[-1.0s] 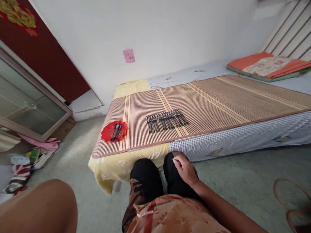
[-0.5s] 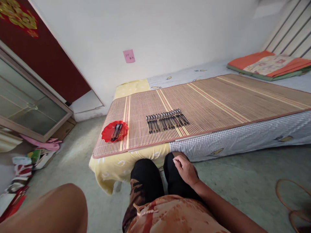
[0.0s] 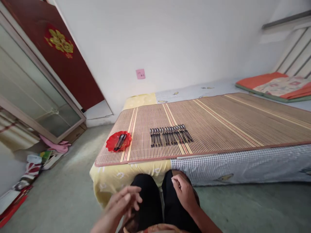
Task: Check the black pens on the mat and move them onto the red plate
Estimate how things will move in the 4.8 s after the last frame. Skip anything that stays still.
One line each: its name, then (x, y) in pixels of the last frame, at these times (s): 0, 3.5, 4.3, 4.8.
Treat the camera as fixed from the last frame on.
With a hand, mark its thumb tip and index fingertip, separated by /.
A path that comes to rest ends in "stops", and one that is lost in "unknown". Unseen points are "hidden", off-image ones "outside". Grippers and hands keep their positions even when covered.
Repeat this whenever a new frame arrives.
black pen: (151, 139) (141, 135) (143, 129) (133, 128)
thin pen refill: hidden (146, 134) (147, 128) (137, 128)
left hand: (134, 193)/(138, 193) (148, 134)/(145, 140) (149, 130)/(147, 133) (138, 126)/(137, 129)
right hand: (174, 180)/(173, 183) (157, 153)/(156, 160) (149, 121)/(149, 124) (160, 117)/(161, 119)

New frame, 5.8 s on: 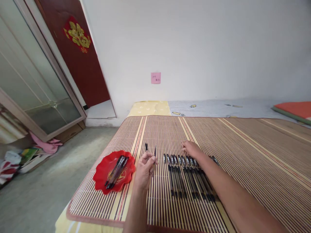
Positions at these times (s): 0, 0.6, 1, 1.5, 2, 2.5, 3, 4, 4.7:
black pen: (146, 153) (155, 155) (162, 159) (162, 159) (164, 159) (163, 158) (166, 160) (159, 159) (163, 162)
thin pen refill: (155, 156) (163, 160) (170, 164) (170, 165) (172, 168) (173, 167) (175, 170) (172, 178) (175, 176)
left hand: (156, 156)/(153, 158) (164, 161)/(162, 161) (171, 166)/(168, 166) (172, 166)/(168, 166) (172, 169)/(171, 169) (174, 168)/(171, 166) (176, 170)/(174, 168) (175, 171)/(175, 168) (178, 173)/(178, 174)
right hand: (180, 149)/(182, 149) (177, 144)/(174, 143) (180, 150)/(178, 149) (176, 155)/(173, 155) (178, 159)/(174, 159) (177, 158)/(174, 158) (180, 160)/(175, 158) (185, 154)/(181, 152) (183, 160)/(183, 162)

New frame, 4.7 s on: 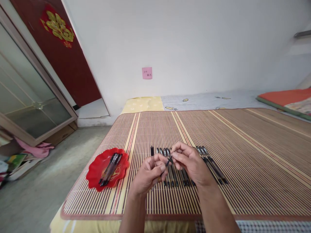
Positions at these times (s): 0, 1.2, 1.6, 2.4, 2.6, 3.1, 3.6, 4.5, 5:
left hand: (166, 165)/(167, 165) (163, 168)/(164, 169) (165, 169)/(166, 170) (163, 172)/(160, 172) (163, 170)/(160, 168) (160, 170)/(161, 170) (160, 170)/(161, 168) (162, 165)/(159, 166) (164, 163)/(162, 166)
right hand: (171, 152)/(172, 154) (174, 159)/(169, 159) (173, 162)/(172, 165) (173, 163)/(172, 167) (172, 162)/(171, 167) (171, 160)/(168, 163) (171, 161)/(169, 164) (175, 151)/(171, 148) (173, 150)/(174, 150)

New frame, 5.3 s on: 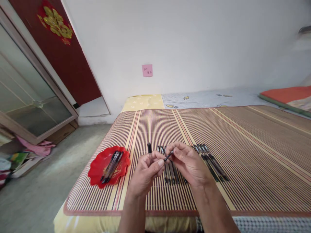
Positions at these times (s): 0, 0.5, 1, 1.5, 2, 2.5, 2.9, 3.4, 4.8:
black pen: (150, 153) (150, 152) (151, 149) (165, 155) (168, 158) (168, 161) (170, 161) (173, 161) (175, 163)
thin pen refill: (165, 159) (166, 158) (167, 156) (188, 146) (197, 142) (186, 149) hidden hidden hidden
left hand: (164, 161)/(165, 163) (169, 160)/(164, 160) (170, 156)/(163, 160) (167, 150)/(175, 163) (172, 154)/(178, 165) (174, 157)/(176, 166) (173, 154)/(178, 165) (175, 155)/(179, 167) (177, 156)/(182, 167)
right hand: (172, 149)/(169, 150) (170, 148)/(166, 149) (169, 148)/(165, 145) (202, 134)/(201, 135) (215, 133)/(213, 135) (198, 137)/(195, 135) (186, 141)/(176, 140) (181, 143)/(180, 147) (181, 147)/(179, 148)

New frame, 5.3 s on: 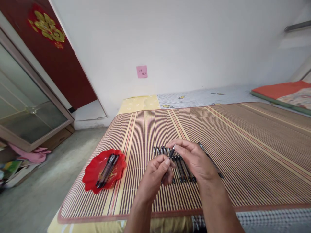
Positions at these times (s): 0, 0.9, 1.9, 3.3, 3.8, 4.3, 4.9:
black pen: (167, 164) (135, 153) (149, 158) (160, 156) (103, 158) (103, 170) (106, 170)
black pen cap: hidden (154, 151) (168, 141) (165, 144) (109, 147) hidden hidden
left hand: (171, 158)/(174, 167) (139, 148)/(140, 152) (153, 153)/(155, 157) (163, 155)/(163, 159) (111, 157)/(107, 160) (107, 167)/(103, 168) (110, 165)/(109, 167)
right hand: (173, 146)/(169, 146) (157, 161)/(151, 155) (164, 143)/(165, 144) (163, 147)/(158, 148) (170, 142)/(169, 146) (173, 143)/(171, 145) (189, 134)/(185, 137)

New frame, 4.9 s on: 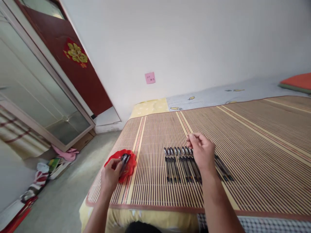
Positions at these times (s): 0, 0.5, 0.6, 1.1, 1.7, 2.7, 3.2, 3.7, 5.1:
black pen: (168, 170) (168, 170) (168, 170) (157, 162) (163, 162) (159, 148) (162, 150) stops
thin pen refill: hidden hidden hidden (167, 168) (166, 164) (164, 151) (169, 155) (172, 151) (178, 141)
left hand: (123, 162)/(123, 163) (166, 166)/(163, 163) (166, 166)/(164, 162) (155, 165)/(156, 163) (164, 166)/(163, 163) (164, 154)/(161, 156) (172, 157)/(170, 158) (162, 149)/(170, 153) (165, 153)/(169, 151)
right hand: (190, 134)/(188, 137) (206, 130)/(202, 134) (206, 130)/(202, 134) (210, 130)/(206, 134) (212, 129)/(207, 133) (179, 139)/(174, 140) (169, 143)/(166, 146) (180, 135)/(179, 137) (189, 133)/(185, 132)

